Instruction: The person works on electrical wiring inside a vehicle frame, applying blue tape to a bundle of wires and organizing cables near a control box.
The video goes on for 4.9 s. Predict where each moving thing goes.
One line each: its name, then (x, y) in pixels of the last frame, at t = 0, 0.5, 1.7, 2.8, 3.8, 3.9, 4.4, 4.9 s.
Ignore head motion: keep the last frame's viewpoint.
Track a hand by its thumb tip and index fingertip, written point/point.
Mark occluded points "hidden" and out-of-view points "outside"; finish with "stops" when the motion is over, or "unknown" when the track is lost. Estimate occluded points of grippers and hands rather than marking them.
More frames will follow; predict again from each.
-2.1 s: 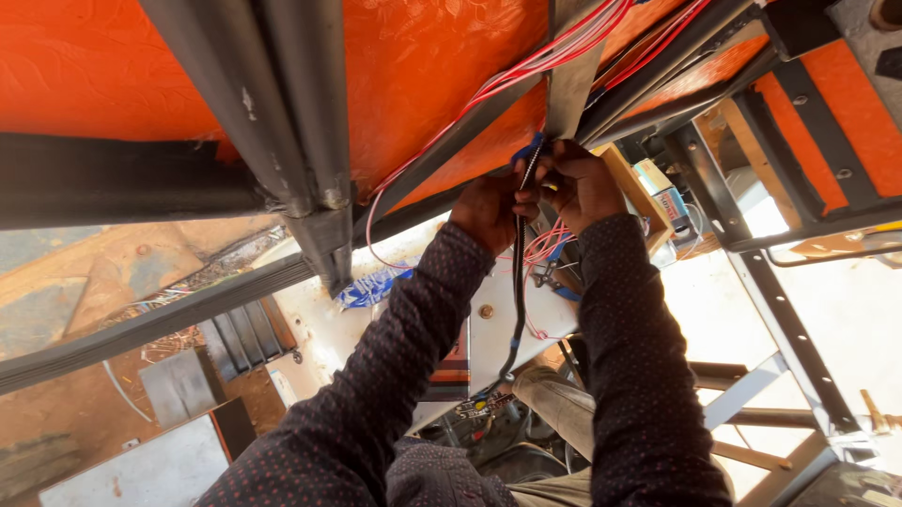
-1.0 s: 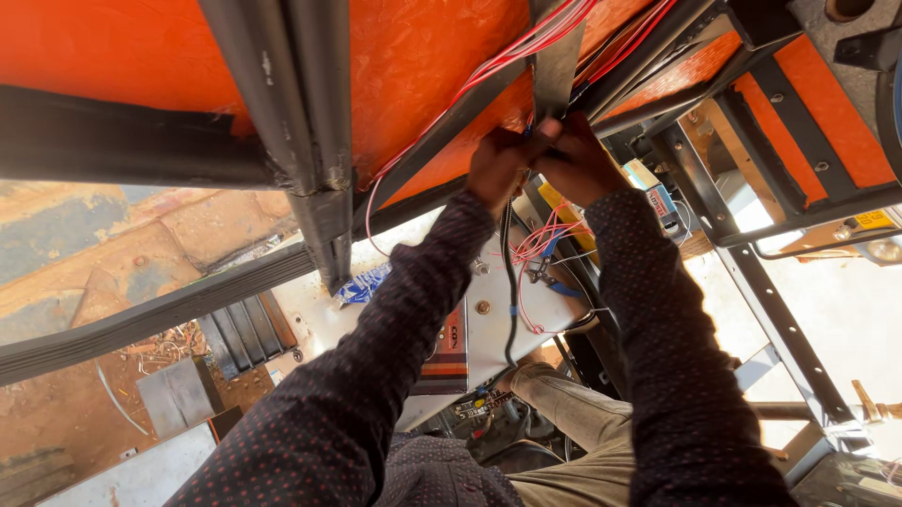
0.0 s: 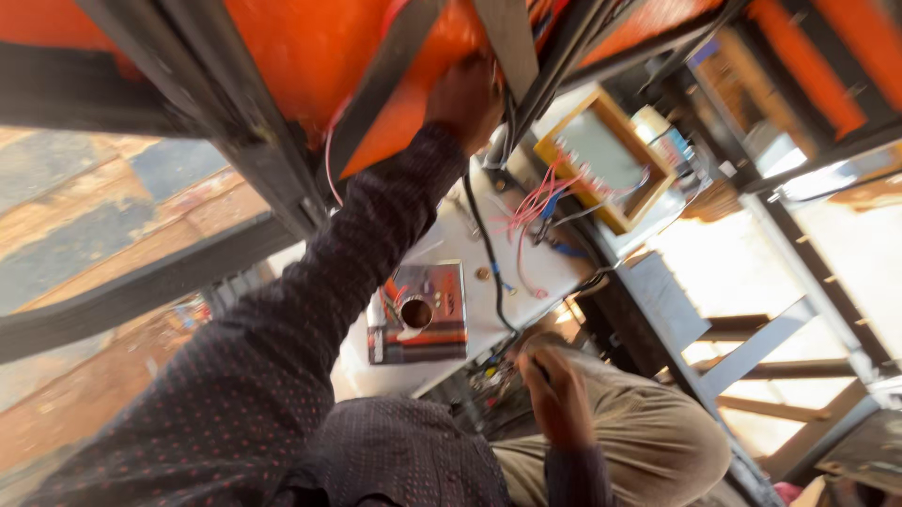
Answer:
black sleeved cable with blue tape bands: (483, 232) hidden (485, 215) (466, 245) (459, 222) (454, 225) (465, 238) (467, 224)
right hand: (531, 354)/(528, 359) (513, 295)/(526, 264) (502, 249)/(509, 248) (496, 297)/(499, 296) (487, 293)/(490, 267) stops

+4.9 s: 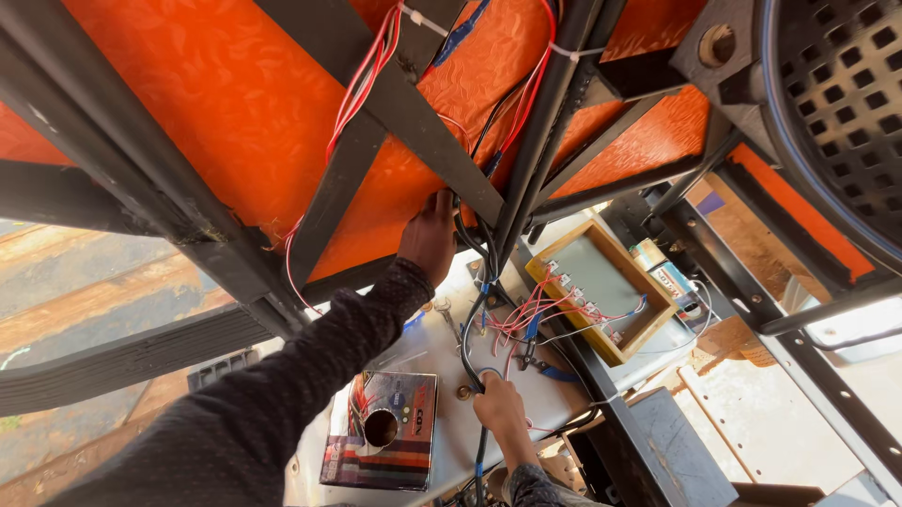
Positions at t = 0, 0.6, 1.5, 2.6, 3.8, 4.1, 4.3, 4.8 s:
black sleeved cable with blue tape bands: (468, 327) (464, 328) (494, 337) (506, 349) stops
left hand: (447, 222)/(449, 199) (472, 230)/(478, 186) (467, 245)/(480, 198) (181, 357)/(182, 368) (268, 335)/(220, 338) (257, 367)/(218, 362) (240, 368)/(202, 364) (235, 377)/(206, 373)
right hand: (480, 394)/(484, 376) (479, 370)/(483, 365) (503, 142)/(511, 139) outside outside outside outside (575, 468)/(588, 468)

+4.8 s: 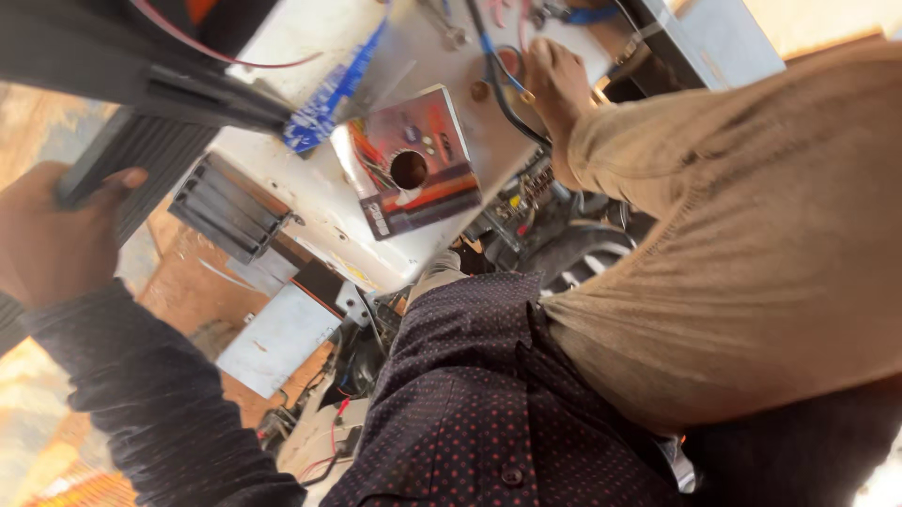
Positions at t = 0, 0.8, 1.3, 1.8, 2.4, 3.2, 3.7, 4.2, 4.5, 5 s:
black corrugated sleeve tube: hidden (623, 203) (627, 250) (632, 288) (608, 240) (496, 10) (416, 74) outside outside outside
left hand: (132, 190)/(88, 203) (375, 189)/(338, 192) (353, 206)/(317, 214) (338, 169)/(298, 177) (311, 177)/(267, 188) (177, 166)/(135, 177) outside outside outside outside
right hand: (615, 110)/(628, 105) (607, 339)/(607, 340) (599, 271)/(600, 267) (606, 329)/(615, 320) outside (496, 104)/(479, 70) outside outside outside outside

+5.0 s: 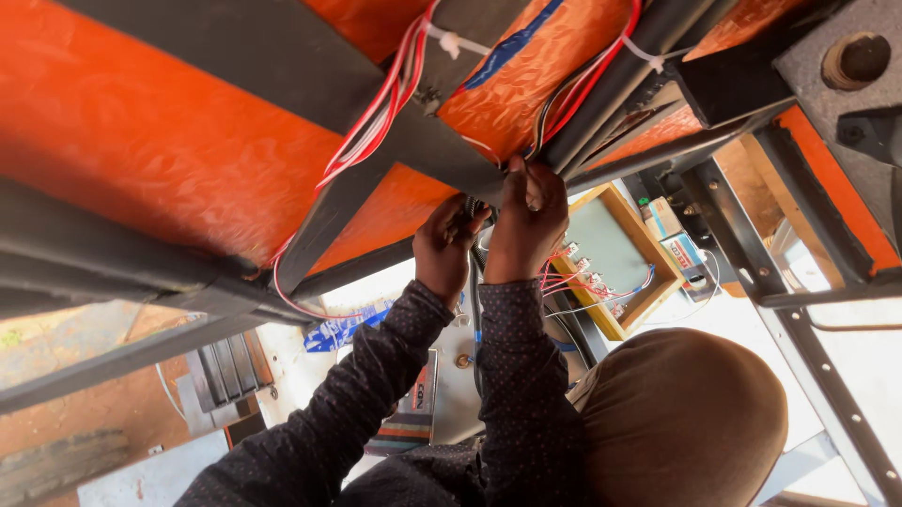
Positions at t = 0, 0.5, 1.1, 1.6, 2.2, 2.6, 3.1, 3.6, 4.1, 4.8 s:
black corrugated sleeve tube: (476, 258) (491, 274) (467, 287) (476, 350) (499, 374) (505, 357) (519, 339) (530, 320) (534, 339) (533, 351)
bundle of red, white and black wires: (552, 124) (550, 136) (560, 117) (551, 142) (564, 154) (570, 155) (562, 155) (558, 159) (551, 159) (551, 171)
left hand: (476, 221)/(472, 200) (482, 231)/(480, 209) (452, 243)/(447, 225) (455, 276)/(445, 247) (507, 252)/(495, 199) (526, 228)/(525, 192) (531, 220)/(550, 203) (543, 215)/(552, 189) (536, 220)/(547, 190) (526, 265)/(560, 214)
right hand: (517, 164)/(527, 162) (508, 172)/(544, 167) (531, 168)/(541, 151) (537, 168)/(543, 170) (554, 188)/(563, 186) (588, 206)/(594, 192) (577, 202)/(597, 201) (580, 195)/(590, 194) (572, 213)/(579, 196) (561, 230)/(574, 191)

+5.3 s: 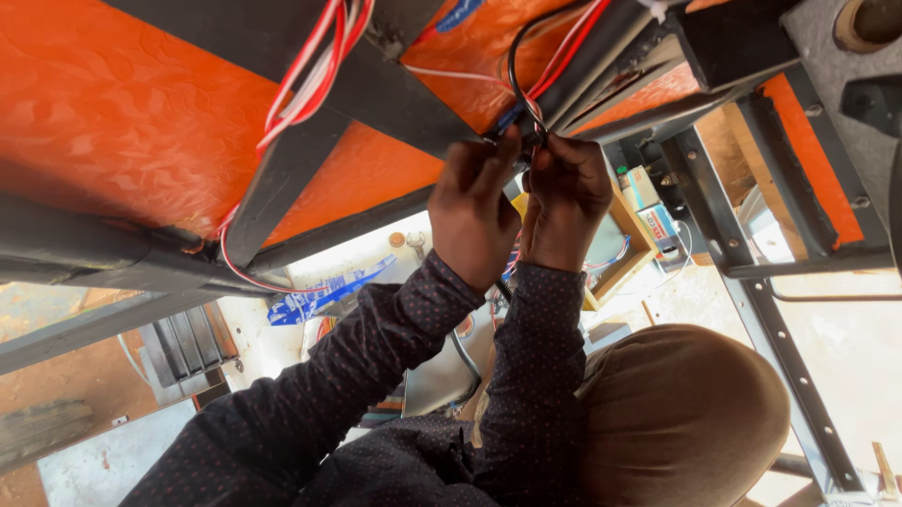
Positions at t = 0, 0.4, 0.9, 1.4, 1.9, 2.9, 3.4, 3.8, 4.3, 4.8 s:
black corrugated sleeve tube: (503, 290) (498, 296) (536, 142) (522, 127) (532, 121) (534, 129) (518, 141) (519, 138) (494, 269) (530, 218)
bundle of red, white and black wires: (530, 101) (518, 106) (528, 94) (525, 94) (532, 95) (526, 99) (519, 106) (522, 97) (541, 81) (560, 45)
left hand: (492, 192)/(516, 130) (504, 195)/(521, 139) (521, 198)/(521, 117) (506, 187)/(510, 125) (517, 185)/(522, 110) (506, 216)/(513, 139) (495, 204)/(502, 139) (512, 198)/(512, 148) (536, 145)/(528, 130) (549, 119)/(543, 78)
right hand: (534, 159)/(549, 144) (535, 158)/(540, 140) (530, 162)/(542, 129) (526, 148)/(534, 127) (539, 153)/(539, 137) (515, 168)/(536, 145) (519, 165)/(533, 150) (525, 188)/(529, 149) (523, 191)/(523, 169) (518, 185)/(542, 161)

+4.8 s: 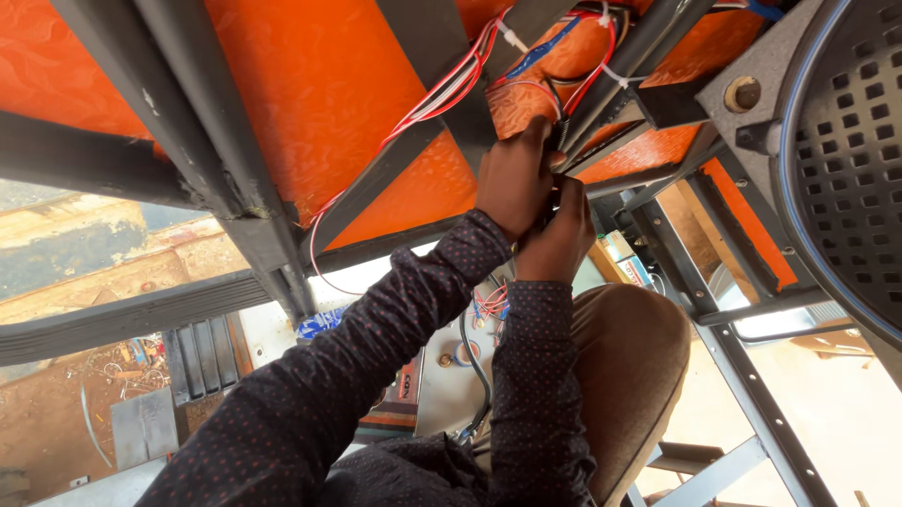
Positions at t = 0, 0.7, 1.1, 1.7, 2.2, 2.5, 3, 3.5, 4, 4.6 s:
black corrugated sleeve tube: (543, 218) (602, 194) (572, 196) (577, 213) (557, 210) (568, 204) (572, 224) (558, 224) (556, 201) (567, 281)
bundle of red, white and black wires: (564, 108) (565, 124) (543, 128) (534, 132) (527, 132) (528, 130) (537, 129) (532, 126) (546, 110) (567, 90)
left hand: (555, 154)/(552, 128) (546, 196)/(554, 176) (547, 215)/(544, 201) (540, 219)/(535, 206) (532, 232)/(529, 218) (530, 232)/(528, 219) (524, 231)/(531, 213) (517, 231)/(520, 214) (523, 235)/(527, 215) (515, 225)/(525, 168)
right hand: (536, 193)/(552, 178) (585, 194)/(584, 177) (555, 188)/(563, 186) (574, 210)/(564, 191) (551, 203)/(548, 195) (542, 202)/(544, 192) (556, 223)/(557, 216) (540, 216)/(543, 211) (531, 187)/(543, 190) (531, 116)/(538, 136)

